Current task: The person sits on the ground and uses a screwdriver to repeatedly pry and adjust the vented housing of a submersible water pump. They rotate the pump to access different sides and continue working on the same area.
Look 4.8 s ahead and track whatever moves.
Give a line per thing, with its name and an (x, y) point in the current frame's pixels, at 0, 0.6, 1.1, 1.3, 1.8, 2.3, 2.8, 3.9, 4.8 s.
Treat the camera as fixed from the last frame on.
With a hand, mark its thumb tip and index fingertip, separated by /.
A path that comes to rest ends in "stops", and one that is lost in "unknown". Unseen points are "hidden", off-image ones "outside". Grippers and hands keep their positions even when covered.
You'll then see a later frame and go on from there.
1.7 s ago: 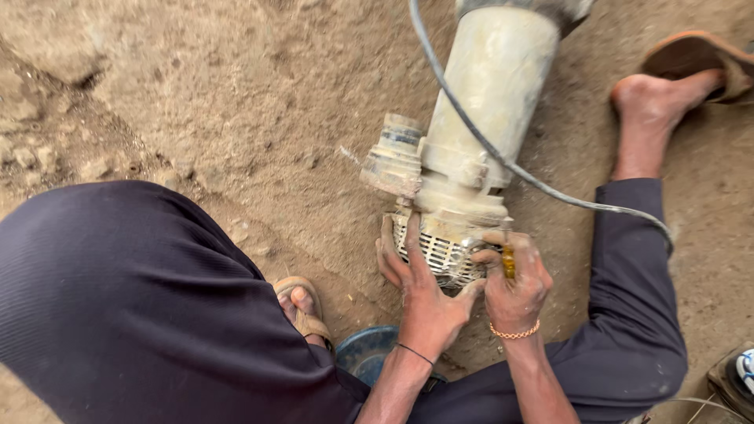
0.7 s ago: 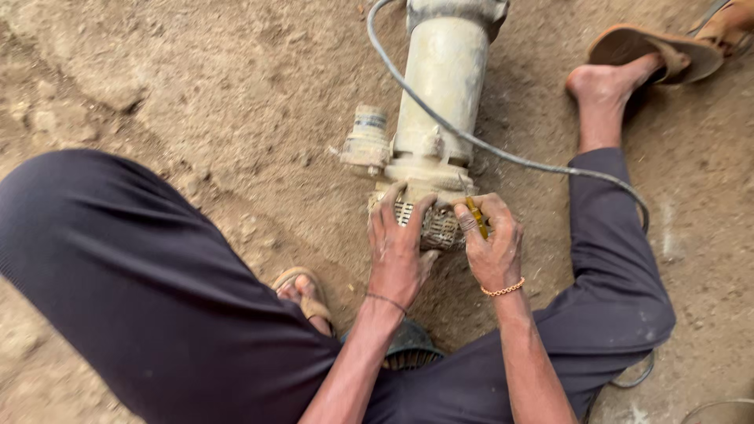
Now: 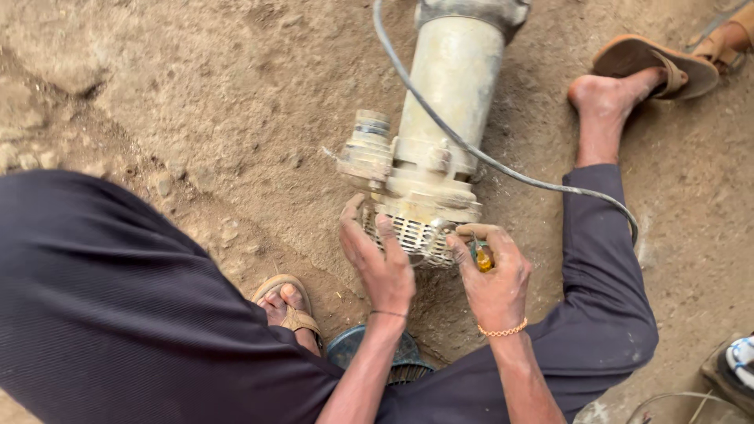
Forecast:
yellow-handled screwdriver: (483, 256) (477, 252) (477, 257) (484, 251) (491, 257) (490, 262) (485, 254) (481, 247) (471, 223)
left hand: (386, 215)/(365, 198) (380, 216)/(375, 202) (360, 234)/(356, 215) (368, 231)/(364, 217) (370, 230)/(366, 217) (370, 228)/(366, 216) (373, 226)/(366, 212) stops

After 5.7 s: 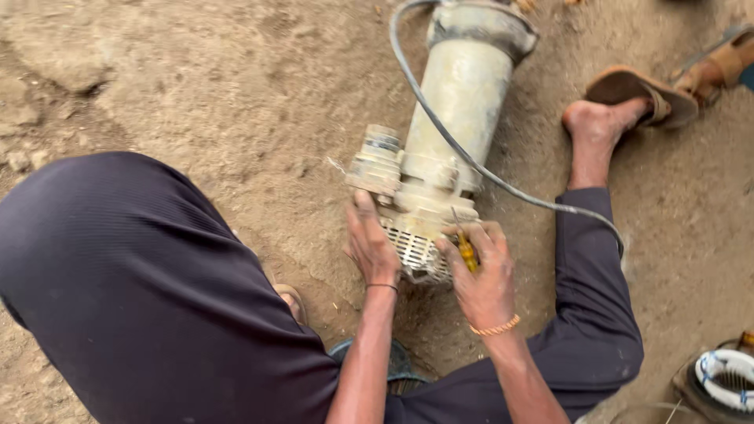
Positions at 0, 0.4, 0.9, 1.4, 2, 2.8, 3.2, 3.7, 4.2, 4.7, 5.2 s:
submersible water pump: (445, 144) (439, 148) (501, 158) (503, 157) (510, 154) (516, 160) (514, 160) (510, 159) (498, 161) (489, 187) (483, 190)
yellow-handled screwdriver: (467, 250) (460, 240) (527, 251) (515, 263) (528, 269) (526, 294) (544, 304) (529, 297) (519, 277) (527, 296) (542, 300)
small metal screw: hidden hidden hidden hidden hidden hidden (524, 284) (513, 276) (499, 263) (521, 275) (537, 281)
left hand: (362, 202)/(344, 201) (364, 159)/(350, 158) (502, 202)/(445, 167) (474, 190)/(442, 153) (486, 203)/(458, 162) (506, 208)/(467, 154) (480, 270)/(428, 197) (464, 284)/(444, 210) (451, 272)/(452, 213) (445, 277)/(465, 206) (451, 271)/(469, 204)
right hand: (438, 241)/(451, 231) (433, 238)/(447, 233) (507, 245)/(510, 239) (500, 247)/(495, 240) (510, 254)/(511, 257) (507, 282)/(503, 279) (530, 291)/(526, 286) (515, 281)/(513, 278) (508, 267)/(502, 265) (530, 282)/(526, 272) (544, 290)/(542, 279)

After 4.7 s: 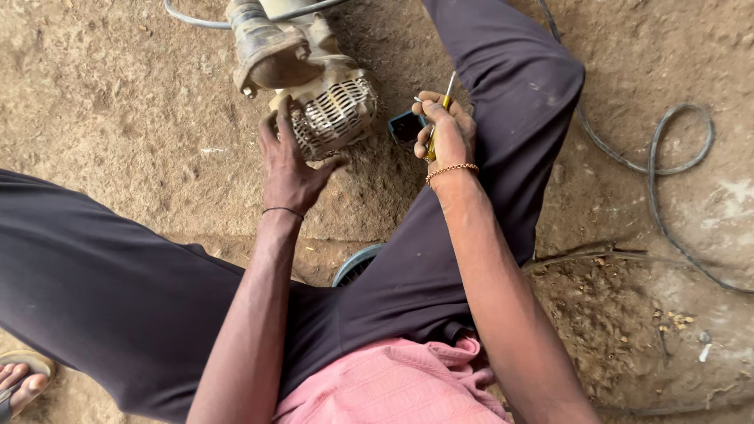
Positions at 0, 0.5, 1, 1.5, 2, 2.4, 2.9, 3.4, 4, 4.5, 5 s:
submersible water pump: (304, 59) (299, 65) (297, 69) (315, 75) (326, 81) (328, 83) (324, 81) (319, 81) (314, 81) (303, 62) (295, 49)
yellow-handled screwdriver: (443, 112) (456, 102) (429, 108) (403, 117) (390, 120) (386, 119) (391, 117) (440, 134) (448, 136) (438, 128) (437, 123)
small metal screw: (417, 100) (429, 91) (396, 108) (376, 126) (364, 129) (361, 124) (364, 122) hidden hidden hidden hidden
left hand: (348, 160)/(284, 92) (339, 151)/(282, 88) (346, 139)/(275, 86) (356, 136)/(284, 85) (362, 135)/(289, 91) (360, 135)/(289, 92) (354, 132)/(288, 91) unknown
right hand: (428, 99)/(422, 93) (442, 92)/(436, 84) (404, 112)/(403, 108) (382, 130)/(383, 126) (367, 131)/(372, 129) (363, 126)/(369, 126) (375, 122)/(376, 120) (434, 113)/(433, 113) (438, 119)/(437, 120) (427, 118)/(424, 119) (425, 114)/(422, 117)

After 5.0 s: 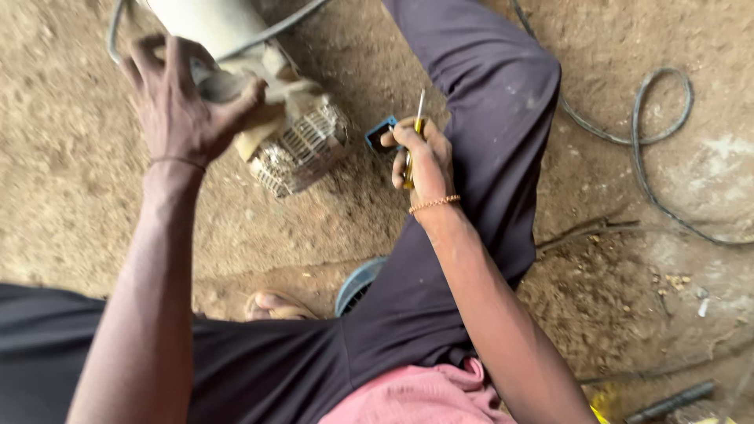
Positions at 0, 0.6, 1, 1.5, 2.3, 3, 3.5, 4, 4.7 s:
submersible water pump: (253, 77) (244, 92) (232, 87) (214, 109) (218, 121) (209, 147) (227, 153) (238, 146) (195, 131)
yellow-handled screwdriver: (416, 137) (409, 135) (410, 136) (405, 138) (377, 140) (359, 142) (350, 155) (336, 157) (327, 149)
small metal screw: hidden (386, 126) (385, 129) (379, 130) (352, 135) (335, 143) (327, 158) (316, 158) (302, 151)
left hand: (253, 92)/(183, 38) (218, 123)/(150, 90) (201, 131)/(134, 104) (138, 110)/(126, 121) (164, 148)/(152, 141) (138, 172)/(145, 160) (146, 164)/(153, 159) (159, 162)/(161, 152) (238, 204)/(241, 187)
right hand: (402, 129)/(399, 132) (397, 126)/(392, 129) (396, 128)/(392, 128) (391, 128)/(391, 128) (362, 134)/(356, 132) (346, 137)/(339, 139) (338, 150)/(332, 154) (320, 156)/(322, 155) (313, 147)/(311, 149)

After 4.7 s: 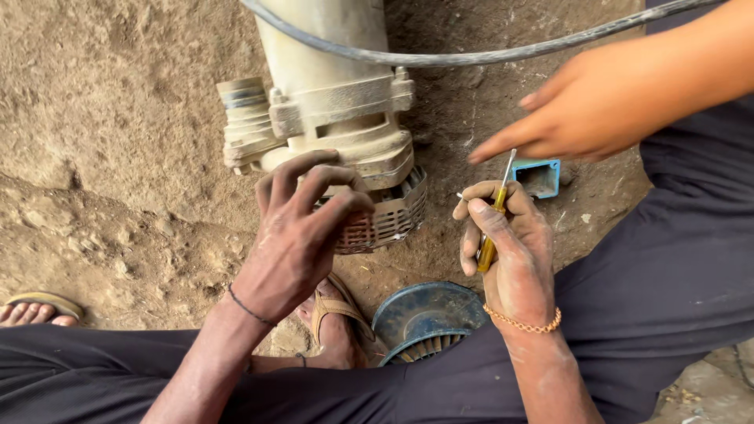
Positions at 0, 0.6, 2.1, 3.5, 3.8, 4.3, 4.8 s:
submersible water pump: (336, 106) (332, 103) (342, 100) (333, 67) (331, 65) (330, 74) (287, 88)
yellow-handled screwdriver: (496, 214) (509, 213) (481, 249) (454, 197) (481, 174) (456, 179) (443, 221)
small metal screw: (461, 196) (473, 198) (433, 240) (412, 200) (420, 196) (430, 189) (410, 229)
left hand: (355, 223)/(368, 208) (329, 233)/(356, 220) (413, 247)/(395, 228) (400, 227)/(369, 133) (400, 227)/(372, 131) (395, 237)/(376, 143) (324, 256)/(279, 152)
right hand: (480, 203)/(470, 196) (494, 205)/(482, 198) (451, 245)/(445, 236) (421, 203)/(419, 201) (452, 174)/(446, 173) (439, 180)/(434, 186) (422, 214)/(417, 226)

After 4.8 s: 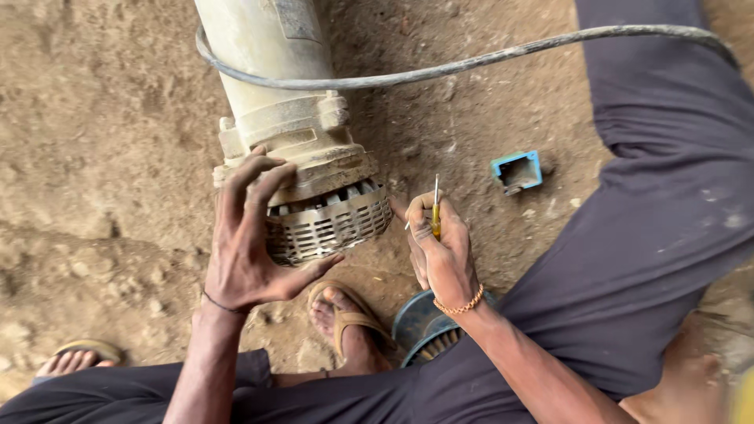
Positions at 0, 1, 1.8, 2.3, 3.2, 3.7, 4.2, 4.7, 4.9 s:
submersible water pump: (289, 118) (250, 128) (254, 100) (264, 94) (257, 101) (254, 117) (241, 135) (249, 128) (245, 126)
yellow-handled screwdriver: (436, 214) (395, 243) (440, 210) (428, 223) (415, 248) (407, 233) (409, 218) (404, 214) (403, 214)
small metal screw: (408, 225) hidden (404, 217) (385, 223) (367, 253) (363, 243) (363, 226) stops
left hand: (335, 256)/(287, 169) (257, 279)/(196, 173) (255, 202)/(243, 167) (254, 184)/(245, 167) (241, 182)/(244, 180) (235, 188)/(247, 166) (239, 186)/(258, 169) (210, 191)/(246, 176) (213, 182)/(246, 166)
right hand: (416, 210)/(414, 222) (370, 246)/(363, 251) (412, 208)/(402, 213) (395, 226)/(391, 227) (376, 259)/(374, 254) (374, 246)/(374, 249) (375, 229)/(375, 227) (371, 231)/(370, 221) (371, 229)/(368, 217)

